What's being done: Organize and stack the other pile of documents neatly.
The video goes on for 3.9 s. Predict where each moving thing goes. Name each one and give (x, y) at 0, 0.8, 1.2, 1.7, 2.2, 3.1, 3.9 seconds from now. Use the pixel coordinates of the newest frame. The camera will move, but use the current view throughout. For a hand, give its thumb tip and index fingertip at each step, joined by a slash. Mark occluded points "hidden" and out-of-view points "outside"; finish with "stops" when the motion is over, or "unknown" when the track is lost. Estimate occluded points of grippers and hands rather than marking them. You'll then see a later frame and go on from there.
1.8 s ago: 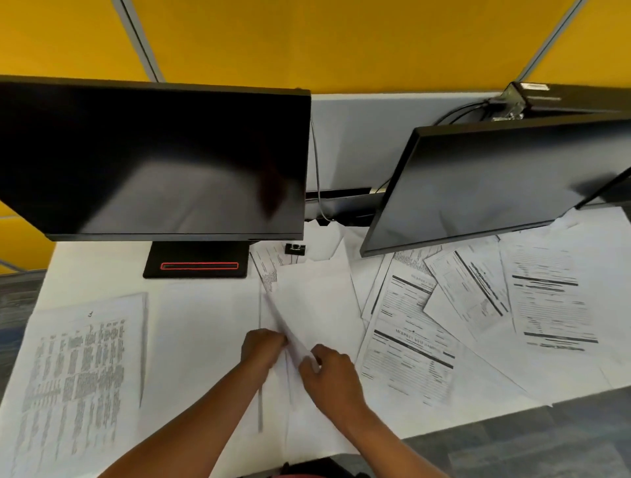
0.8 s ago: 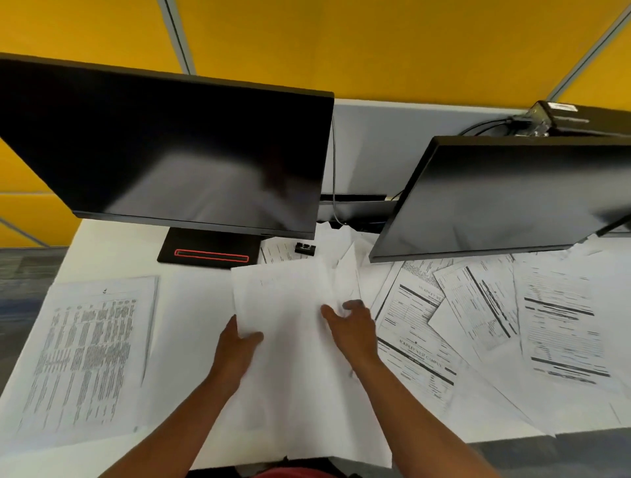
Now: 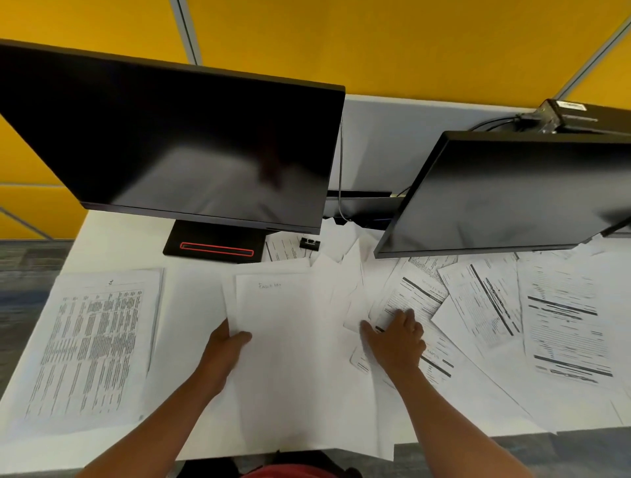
white sheet with a handwritten word: (278, 355) (243, 352) (205, 348) (201, 338) stops
printed form with dark bars: (414, 330) (309, 353) (310, 360) (294, 366) (305, 367) (319, 323) (319, 337)
printed table sheet with a dark stripe: (434, 265) (434, 265) (434, 265) (434, 265) (416, 304) (379, 299) (338, 307)
printed form with scribbled-out headings: (485, 301) (485, 301) (485, 301) (485, 301) (485, 301) (485, 301) (464, 293)
left hand: (250, 336)/(250, 323) (220, 325)/(223, 321) (169, 323)/(170, 319) (268, 339)/(248, 324) (289, 346)/(262, 318) (286, 284)/(281, 280) (295, 296)/(291, 295)
right hand: (364, 326)/(396, 315) (289, 406)/(292, 361) (332, 373)/(358, 344) (351, 350)/(368, 334) (372, 342)/(387, 332) (333, 338)/(331, 319) (420, 328)/(419, 325)

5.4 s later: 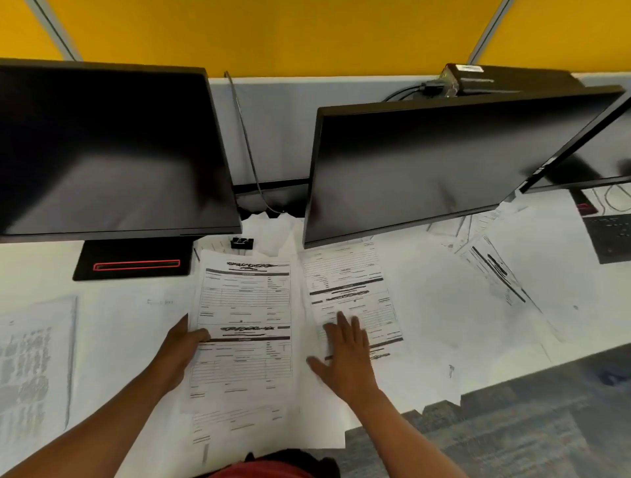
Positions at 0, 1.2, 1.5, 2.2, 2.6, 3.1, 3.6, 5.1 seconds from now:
white sheet with a handwritten word: (138, 360) (138, 360) (138, 360) (138, 360) (138, 360) (138, 360) hidden (164, 379)
printed form with scribbled-out headings: (242, 330) (203, 358) (172, 355) (166, 386) (85, 299) (78, 302) outside outside
printed form with scribbled-out headings: (352, 301) (318, 326) (296, 336) hidden hidden hidden hidden hidden
left hand: (212, 337)/(216, 315) (171, 352)/(174, 330) (143, 334)/(145, 318) (184, 326)/(182, 300) (79, 311)/(61, 279) (52, 333)/(39, 311) outside (123, 349)/(102, 341)
right hand: (309, 358)/(324, 324) (353, 338)/(345, 329) (336, 335)/(322, 326) (168, 291)/(161, 253) (190, 300)/(188, 258) (159, 307)/(176, 270) (94, 345)/(90, 343) (215, 380)/(218, 364)

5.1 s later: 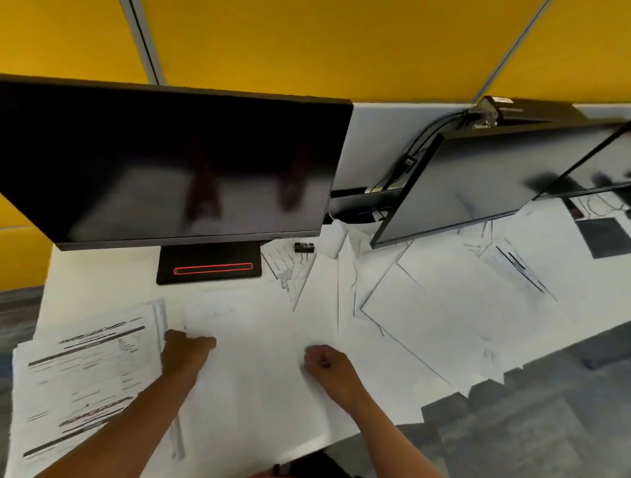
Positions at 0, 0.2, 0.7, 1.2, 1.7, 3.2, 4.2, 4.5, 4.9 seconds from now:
white sheet with a handwritten word: (246, 375) (250, 373) (248, 314) (309, 345) (289, 352) (261, 318) hidden hidden hidden
large blank white sheet: (434, 320) (435, 316) (418, 316) (396, 329) (363, 334) (356, 343) (215, 320) stops
printed table sheet: hidden hidden hidden hidden (413, 287) hidden (327, 265) (297, 336) (298, 340)
white sheet with a crossed-out note: hidden hidden hidden hidden hidden (430, 281) (406, 305) stops
left hand: (218, 345)/(190, 340) (215, 343)/(205, 342) (201, 301)/(213, 271) (273, 317)/(263, 309) (262, 333)/(252, 326) (303, 317)/(265, 295) (310, 238)/(303, 225) (276, 295)/(266, 286) (269, 314)/(267, 302)
right hand: (308, 368)/(306, 354) (372, 325)/(381, 310) (421, 293)/(433, 278) (416, 292)/(427, 277) (401, 306)/(423, 295) (368, 293)/(377, 292) (424, 311)/(448, 297) (426, 309)/(447, 299) (432, 309)/(444, 307)

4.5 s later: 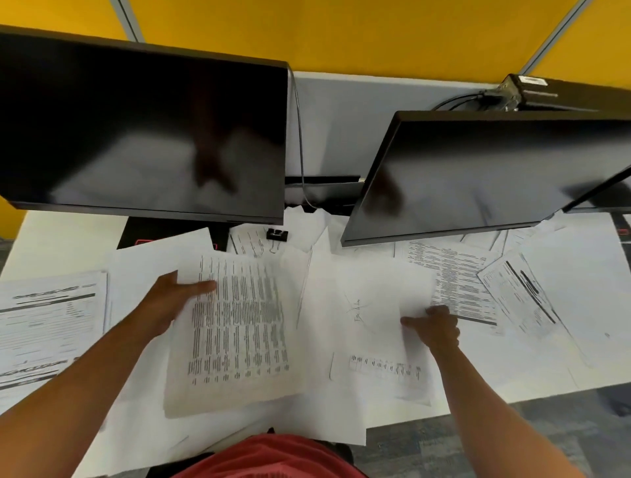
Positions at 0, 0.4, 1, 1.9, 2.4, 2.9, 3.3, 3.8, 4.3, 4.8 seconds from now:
printed table sheet: (237, 330) (238, 334) (241, 309) (257, 319) (275, 308) (270, 318) (248, 315) (140, 319) (83, 356) (54, 347)
white sheet with a crossed-out note: (383, 315) (384, 312) (324, 282) hidden hidden hidden hidden hidden hidden hidden
printed table sheet: (385, 373) (385, 373) (385, 373) (385, 313) (381, 325) (323, 311) (226, 243) (101, 231) hidden hidden
left hand: (217, 283)/(214, 272) (208, 302)/(212, 288) (201, 285)/(222, 285) (220, 303)/(217, 290) (240, 307)/(243, 286) (239, 300)/(245, 282) (164, 298)/(179, 283) (54, 317)/(63, 300) outside outside
right hand: (401, 321)/(430, 313) (407, 323)/(424, 322) (310, 333)/(306, 323) (366, 325)/(398, 310) (407, 333)/(417, 334) (328, 297)/(317, 278) (274, 272)/(260, 259) (136, 276)/(106, 293) (86, 353)/(92, 335) (227, 352)/(246, 334)

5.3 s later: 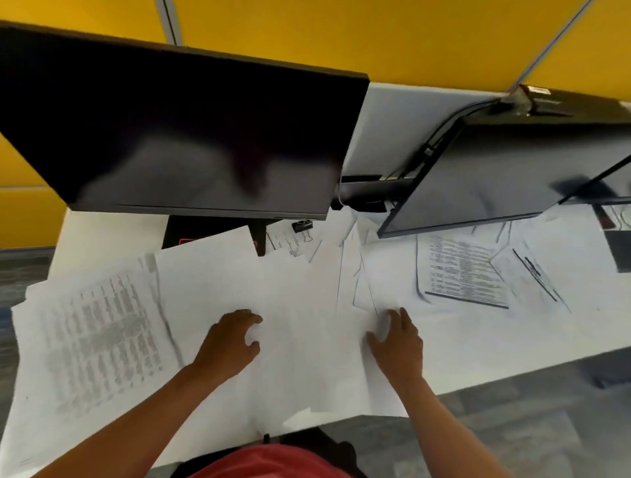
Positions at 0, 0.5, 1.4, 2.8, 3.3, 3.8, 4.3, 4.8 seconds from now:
printed table sheet with a dark stripe: (463, 271) (463, 271) (463, 271) (326, 275) (336, 304) (354, 327) (380, 343) (380, 344)
printed table sheet: hidden hidden hidden (448, 316) (448, 316) (452, 358) hidden hidden
blank white sheet: (392, 276) (395, 269) (307, 284) (290, 284) stops
left hand: (257, 342)/(259, 319) (327, 341)/(331, 343) (254, 292)/(231, 299) (326, 277)/(327, 279) (346, 311)/(337, 310) (380, 320)/(355, 312) (379, 333)/(366, 332) (392, 377)/(385, 353)
right hand: (369, 334)/(392, 313) (382, 328)/(391, 331) (339, 318)/(345, 294) (483, 279)/(499, 277) (481, 286)/(492, 286) (500, 297)/(528, 296) (509, 300)/(516, 305) (504, 300)/(511, 301)

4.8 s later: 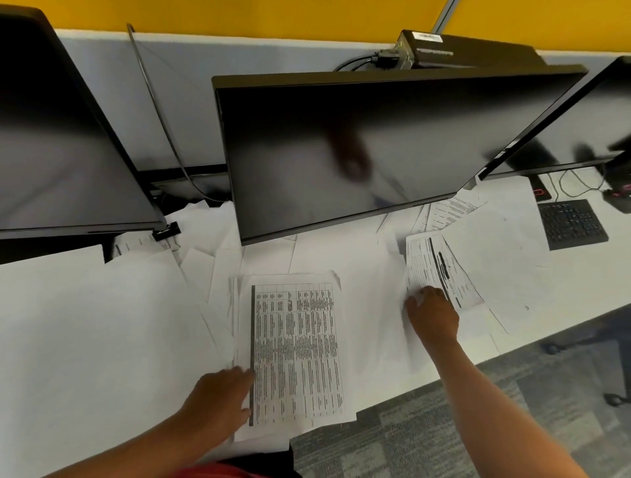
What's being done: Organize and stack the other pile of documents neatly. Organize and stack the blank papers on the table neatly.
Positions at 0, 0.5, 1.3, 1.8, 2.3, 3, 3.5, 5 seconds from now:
printed table sheet with a dark stripe: (294, 352) (292, 354) (300, 301) hidden hidden hidden hidden hidden
printed form with blacked-out headings: (441, 274) (440, 275) (385, 276) (264, 312) (213, 353) outside outside outside
left hand: (257, 418)/(255, 386) (235, 450)/(250, 422) (267, 301)/(255, 307) (198, 286)/(202, 303) (187, 339)/(188, 310) outside outside (68, 446)/(6, 433)
right hand: (414, 298)/(424, 297) (415, 293)/(418, 297) (344, 283)/(347, 287) (196, 358)/(201, 362) (216, 323)/(228, 248) outside outside (194, 325)/(226, 295)

